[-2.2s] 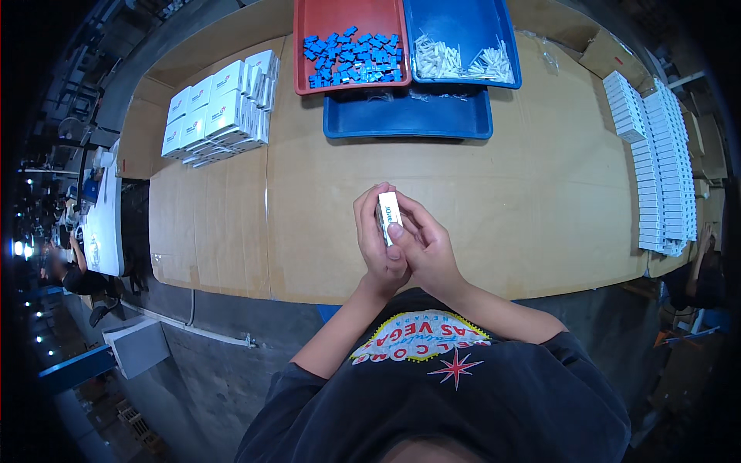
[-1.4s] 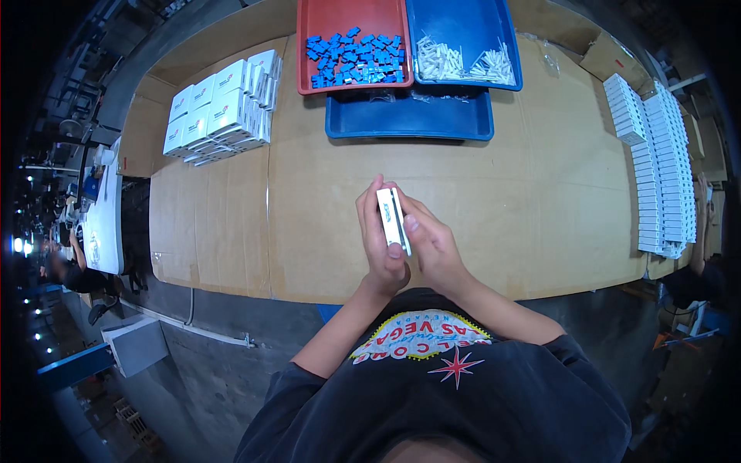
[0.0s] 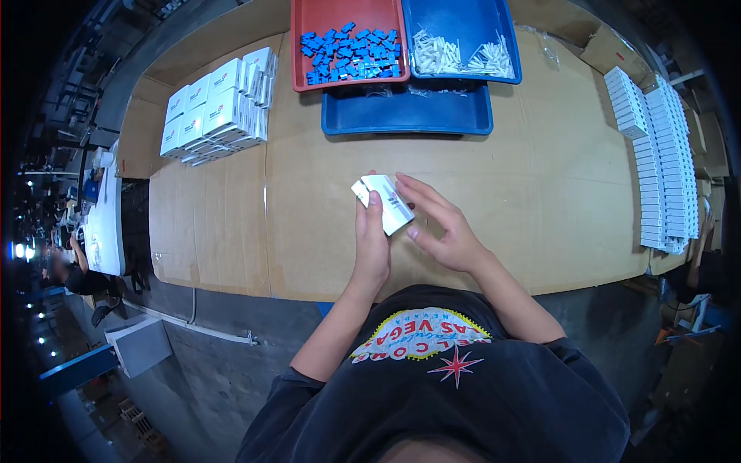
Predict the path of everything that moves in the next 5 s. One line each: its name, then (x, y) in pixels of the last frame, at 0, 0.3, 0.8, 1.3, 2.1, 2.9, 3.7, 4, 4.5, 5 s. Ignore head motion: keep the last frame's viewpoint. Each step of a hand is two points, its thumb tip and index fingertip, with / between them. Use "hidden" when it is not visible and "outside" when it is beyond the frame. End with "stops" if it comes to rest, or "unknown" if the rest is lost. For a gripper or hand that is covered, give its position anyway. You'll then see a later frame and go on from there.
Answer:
white square box base with inner fittings: (373, 200) (375, 202) (373, 207) (380, 200) (368, 202) (381, 206) (372, 219) (373, 211) (397, 230) (401, 230)
white square box lid: (390, 203) (393, 206) (389, 209) (390, 196) (376, 201) (392, 206) (385, 212) (382, 209) (410, 229) (417, 229)
left hand: (371, 195)/(378, 176) (369, 196)/(393, 192) (368, 202)/(391, 201) (392, 212)/(357, 168) (349, 198)/(367, 170) (390, 228)/(361, 168) (373, 240)/(368, 186) (389, 239)/(360, 176) (379, 196)/(419, 197) (385, 198)/(422, 199)
right hand: (413, 223)/(401, 186) (408, 231)/(399, 197) (405, 229)/(400, 204) (416, 201)/(396, 191) (383, 228)/(382, 194) (394, 208)/(388, 182) (387, 221)/(380, 196) (399, 210)/(384, 189) (405, 256)/(394, 197) (407, 258)/(403, 201)

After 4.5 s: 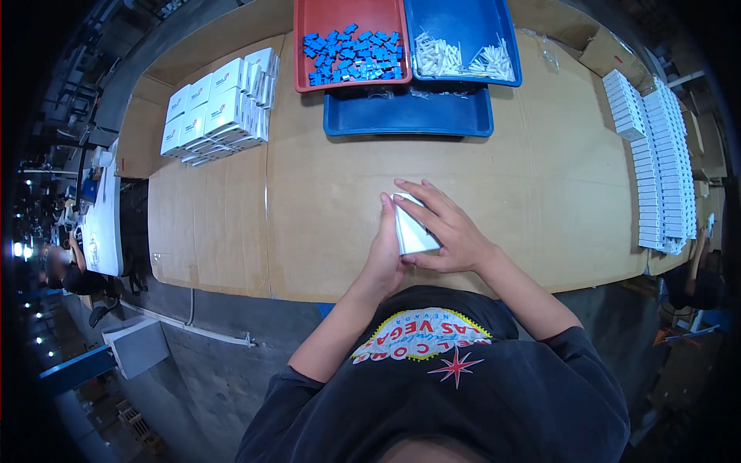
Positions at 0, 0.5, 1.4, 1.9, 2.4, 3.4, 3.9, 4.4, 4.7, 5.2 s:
white square box base with inner fittings: (402, 229) (405, 230) (381, 218) (385, 191) stops
white square box lid: (416, 228) (422, 228) (452, 219) (441, 187) stops
small clear plastic bag: hidden hidden hidden hidden hidden (412, 187) (396, 188) (401, 200) (400, 200) (400, 186)
left hand: (381, 196)/(420, 198) (387, 198)/(423, 200) (360, 234)/(360, 207) (400, 238)/(395, 211) (404, 237)/(398, 211) (396, 184)/(402, 182) (372, 180)/(383, 182) (411, 202)/(402, 194) (406, 197)/(403, 193) (396, 191)/(402, 193)
right hand: (407, 257)/(396, 198) (409, 259)/(405, 201) (447, 248)/(458, 233) (435, 217)/(438, 205) (374, 121)/(388, 105) (422, 188)/(423, 161) (417, 186)/(419, 184) (415, 187)/(416, 186) (414, 187)/(417, 187) (419, 187)/(411, 178)

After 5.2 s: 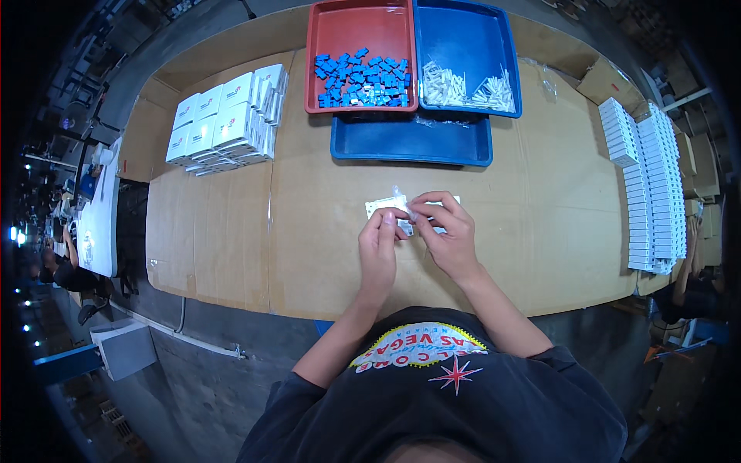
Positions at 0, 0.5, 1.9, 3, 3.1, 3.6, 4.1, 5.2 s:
small clear plastic bag: (402, 212) (400, 231) (402, 241) (407, 247) (404, 246) (406, 251) (404, 255) (404, 258)
left hand: (398, 217)/(403, 218) (386, 218)/(399, 209) (400, 229)/(415, 236) (405, 234)/(422, 241) (404, 234)/(421, 240) (392, 233)/(419, 239) (391, 239)/(416, 244) (391, 242)/(418, 247)
right hand: (420, 214)/(414, 205) (415, 229)/(410, 221) (432, 208)/(406, 216) (405, 236)/(411, 253) (406, 237)/(408, 249) (477, 105)/(471, 104) (474, 97)/(469, 94) (475, 94)/(471, 94)

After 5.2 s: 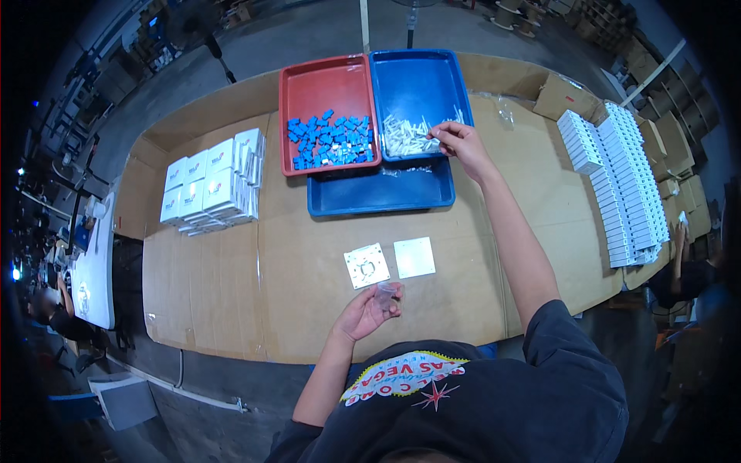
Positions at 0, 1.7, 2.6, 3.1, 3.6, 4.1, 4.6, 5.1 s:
small clear plastic bag: (386, 297) (389, 296) (392, 290) stops
white plastic wall plug: hidden hidden hidden hidden hidden (438, 112) (412, 258) (397, 278)
left hand: (372, 284)/(397, 286) (381, 280)/(399, 280) (380, 277)/(403, 278) stops
right hand: (433, 137)/(430, 138) (384, 290)/(386, 292) (396, 252)/(393, 254) (456, 126)/(453, 121) (443, 128)/(445, 124) (438, 120)/(436, 118) (411, 255)/(410, 248) (404, 275)/(404, 270)

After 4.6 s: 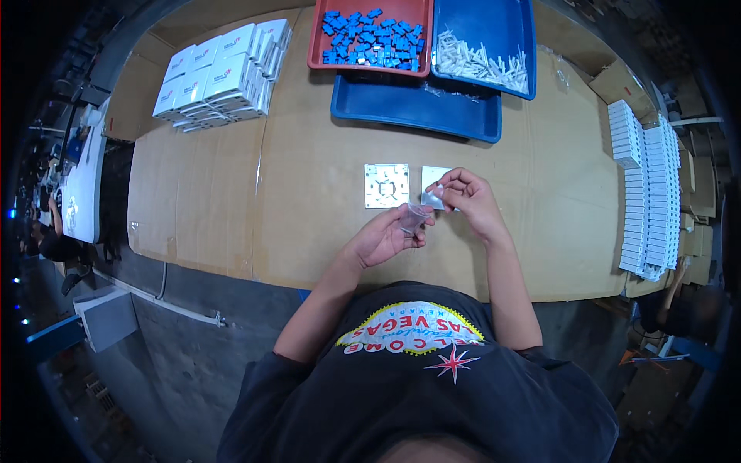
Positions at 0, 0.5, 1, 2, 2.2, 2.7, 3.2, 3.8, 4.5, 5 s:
white plastic wall plug: (439, 192) (418, 211) (413, 222) (409, 229) (407, 225) (407, 222) (401, 229) (406, 229) (401, 229) (408, 226)
white plastic wall plug: hidden hidden hidden hidden hidden hidden hidden hidden (490, 64) (429, 205)
right hand: (439, 188)/(440, 181) (428, 209)/(428, 203) (426, 223)/(422, 218) (408, 212)/(408, 216) (408, 206)/(410, 211) (413, 195)/(412, 204) (487, 92)/(484, 88) (482, 75)/(481, 74) (493, 66)/(492, 69) (440, 204)/(439, 198)

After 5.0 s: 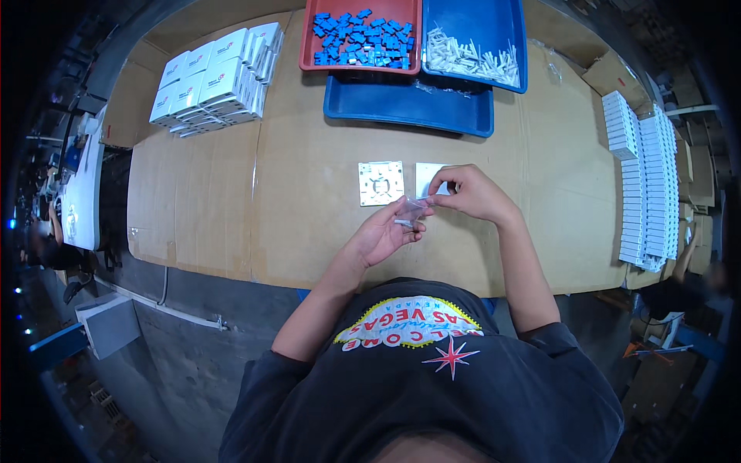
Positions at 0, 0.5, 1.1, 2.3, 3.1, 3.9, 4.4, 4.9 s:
white plastic wall plug: (424, 200) (415, 211) (407, 223) hidden hidden hidden hidden hidden
white plastic wall plug: hidden hidden hidden hidden (486, 41) (425, 186) (419, 210) (412, 221)
left hand: (398, 197)/(425, 203) (404, 201)/(425, 207) (399, 198)/(420, 203) (399, 200)/(419, 196) (406, 218)/(415, 208) (397, 188)/(423, 189) (407, 197)/(428, 203) (406, 195)/(426, 199)
right hand: (435, 199)/(434, 194) (426, 207)/(424, 201) (414, 206)/(408, 204) (451, 107)/(448, 106) (485, 40)/(484, 39) (437, 185)/(433, 177) (427, 208)/(421, 207) (434, 220)/(429, 216)

